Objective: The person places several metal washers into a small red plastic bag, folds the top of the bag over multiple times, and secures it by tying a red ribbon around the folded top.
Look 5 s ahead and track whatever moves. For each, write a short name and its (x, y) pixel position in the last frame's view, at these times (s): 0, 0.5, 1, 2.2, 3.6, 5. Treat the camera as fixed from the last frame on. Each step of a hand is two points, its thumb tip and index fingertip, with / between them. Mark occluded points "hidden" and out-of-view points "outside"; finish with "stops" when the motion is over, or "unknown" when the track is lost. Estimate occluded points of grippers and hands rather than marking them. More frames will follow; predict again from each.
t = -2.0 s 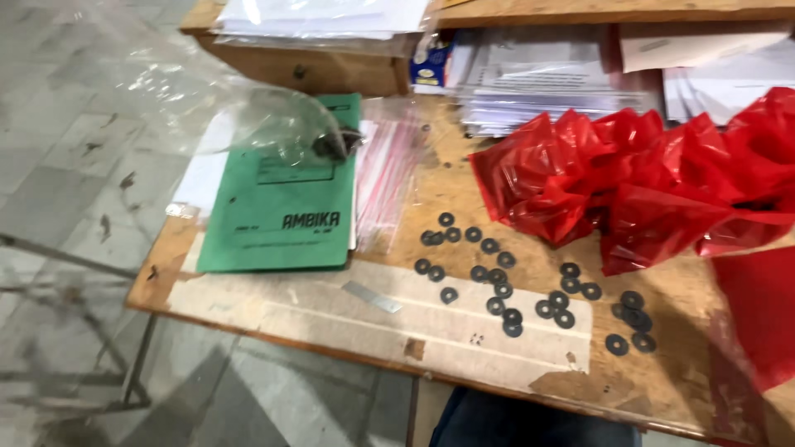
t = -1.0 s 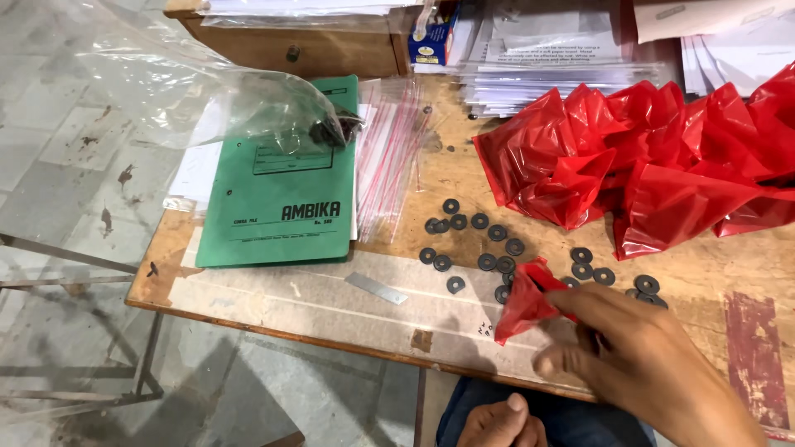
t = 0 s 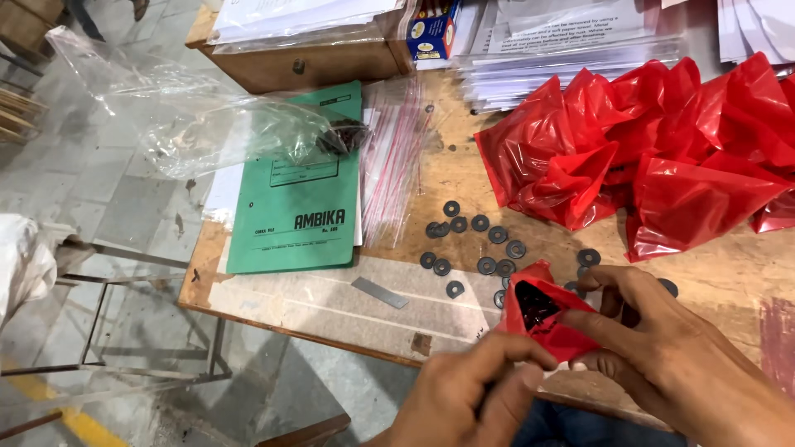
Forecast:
small red plastic bag: (544, 313) (573, 329) (619, 341) (530, 314) (505, 300) (583, 358)
handful of dark metal washers: hidden (551, 273) (579, 274) (698, 347) hidden hidden
left hand: (543, 377)/(542, 351) (526, 204)/(549, 256) (573, 208)/(598, 268) (525, 359)/(546, 344) (498, 365)/(500, 351) (614, 441)/(596, 365)
right hand: (593, 367)/(573, 306) (595, 364)/(572, 326) (675, 305)/(667, 263) (714, 288)/(653, 302) (541, 286)/(526, 297) (712, 428)/(686, 390)

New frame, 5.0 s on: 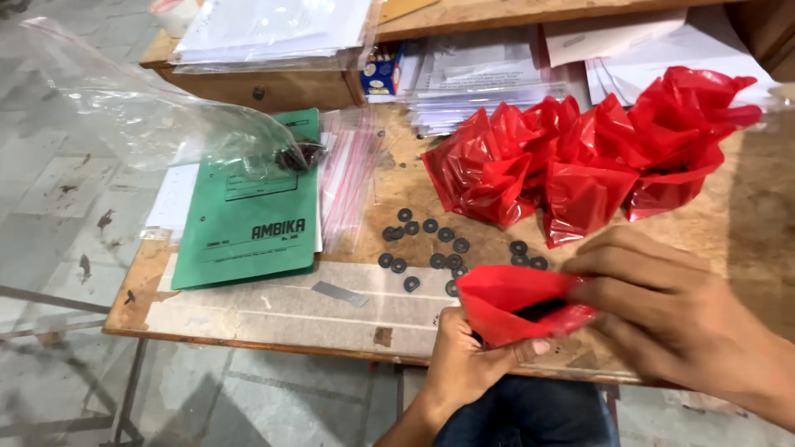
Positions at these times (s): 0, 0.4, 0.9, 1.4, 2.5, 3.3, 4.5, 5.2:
small red plastic bag: (522, 304) (555, 341) (480, 381) (449, 378) (517, 296) (522, 270) (522, 273) (547, 265)
group of loose metal washers: (447, 252) (447, 252) (487, 274) (453, 251) (419, 234) stops
left hand: (545, 353)/(531, 306) (554, 366)/(546, 319) (478, 383)/(474, 360) (444, 388)/(451, 380) (507, 310)/(503, 271) (487, 269)/(492, 263) (495, 277)/(490, 264) (505, 259)/(486, 260)
right hand: (607, 331)/(587, 301) (578, 375)/(562, 314) (555, 341)/(588, 272) (443, 294)/(474, 238) (535, 311)/(519, 266) (556, 272)/(551, 262) (560, 268)/(556, 258) (592, 262)/(593, 258)

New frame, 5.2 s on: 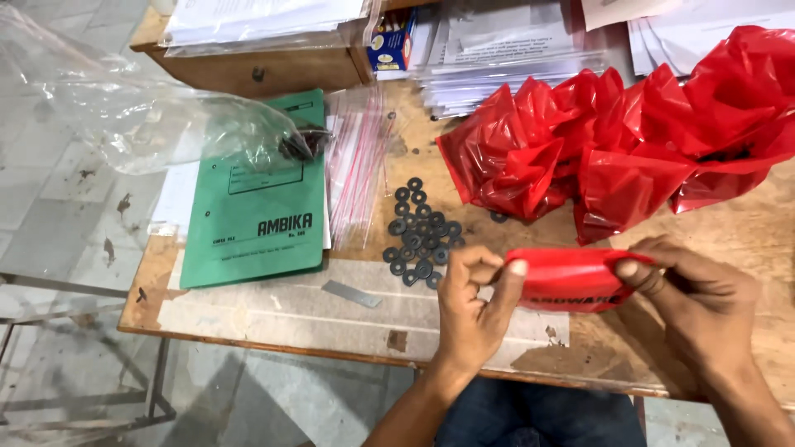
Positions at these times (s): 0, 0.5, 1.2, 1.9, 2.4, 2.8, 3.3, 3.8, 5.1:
small red plastic bag: (571, 278) (572, 277) (568, 285) (572, 289) (562, 291) (566, 291) (563, 298) stops
left hand: (522, 275)/(499, 275) (512, 290)/(532, 266) (527, 285)/(531, 273) (514, 292)/(534, 268) (531, 298)/(536, 276) (536, 291)/(524, 280) (527, 291)/(522, 279) (533, 305)/(529, 278) (522, 309)/(534, 287)
right hand: (625, 273)/(625, 267) (634, 274)/(625, 262) (632, 299)/(622, 272) (639, 289)/(612, 281) (606, 304)/(605, 280) (615, 311)/(609, 287) (626, 309)/(612, 294) (596, 310)/(593, 284) (592, 310)/(587, 284)

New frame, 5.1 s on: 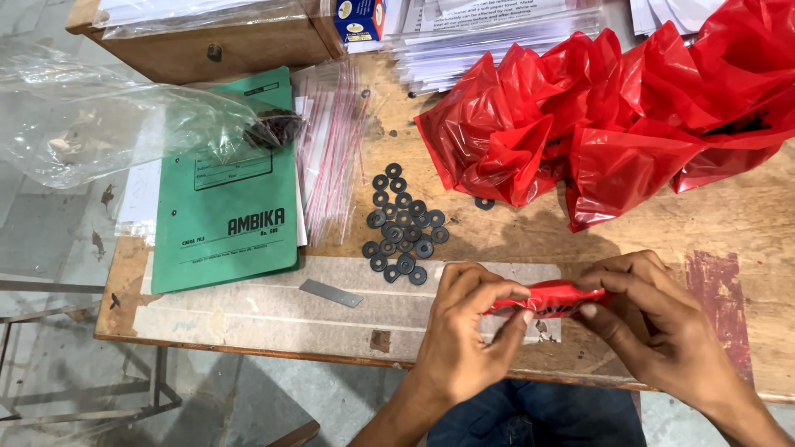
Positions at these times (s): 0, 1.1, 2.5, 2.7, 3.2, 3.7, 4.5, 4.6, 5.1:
left hand: (511, 314)/(524, 291) (517, 287)/(504, 289) (524, 300)/(504, 309) (521, 303)/(507, 312) (526, 315)/(498, 325) (519, 305)/(501, 301) (543, 313)/(531, 284) (542, 306)/(530, 284) (523, 291)/(522, 283)
right hand: (590, 309)/(584, 281) (563, 307)/(564, 278) (567, 304)/(556, 258) (568, 313)/(557, 272) (570, 323)/(557, 285) (578, 310)/(580, 289) (591, 274)/(579, 265) (592, 275)/(582, 271) (586, 283)/(565, 285)

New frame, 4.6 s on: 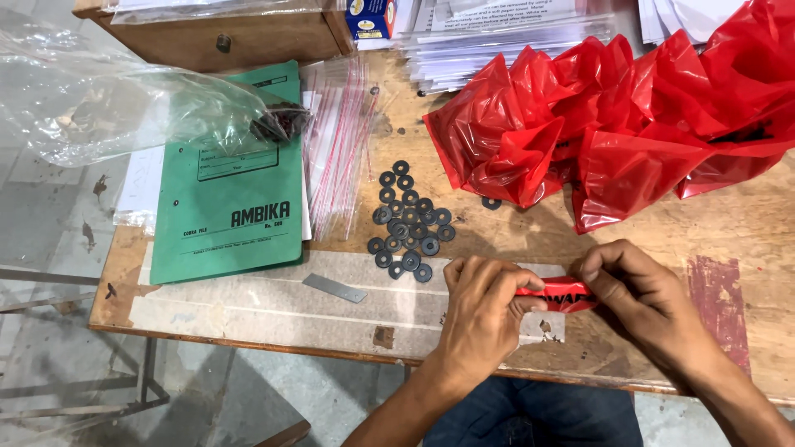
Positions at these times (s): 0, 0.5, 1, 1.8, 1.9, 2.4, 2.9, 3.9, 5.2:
small red plastic bag: (562, 294) (562, 298) (546, 298) (543, 310) (544, 309) (546, 315) (540, 326) (456, 357) (431, 393)
left hand: (549, 303)/(538, 281) (531, 288)/(530, 279) (509, 293)/(522, 282) (529, 300)/(496, 310) (530, 303)/(499, 313) (513, 322)/(496, 329) (518, 347)/(513, 314) (429, 389)/(419, 351) (401, 444)/(370, 383)
right hand: (596, 275)/(587, 270) (590, 282)/(569, 283) (560, 321)/(556, 282) (560, 304)/(577, 302) (562, 305)/(585, 302) (559, 333)/(550, 291) (562, 341)/(550, 293) (503, 370)/(475, 324) (468, 395)/(440, 363)

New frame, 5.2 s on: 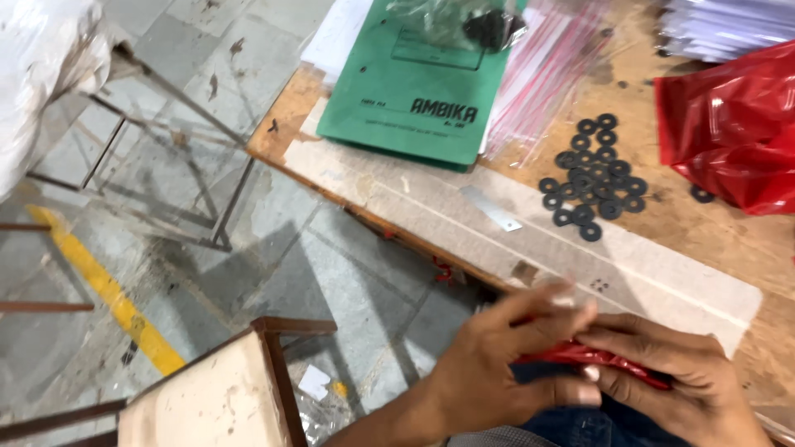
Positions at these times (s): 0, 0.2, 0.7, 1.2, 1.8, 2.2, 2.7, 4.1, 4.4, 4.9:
small red plastic bag: (590, 359) (563, 382) (447, 410) (439, 413) (542, 369) outside (557, 364) hidden outside outside
red ribbon: (443, 271) (443, 271) (443, 271) (433, 267) (605, 357) (619, 365) (642, 364) outside (619, 439) (624, 437)
left hand: (573, 390)/(563, 316) (524, 403)/(526, 352) (427, 413)/(431, 394) (432, 414)/(440, 383) (515, 357)/(530, 351) (573, 433)/(599, 365) (535, 359)/(549, 354) outside outside outside
right hand: (599, 380)/(584, 336) (566, 409)/(565, 359) (456, 353)/(449, 325) (434, 297)/(440, 294) (590, 393)/(575, 382) (615, 399)/(597, 402) (677, 417)/(665, 385) outside/(620, 418) (702, 362)/(691, 354) (642, 389)/(626, 385)

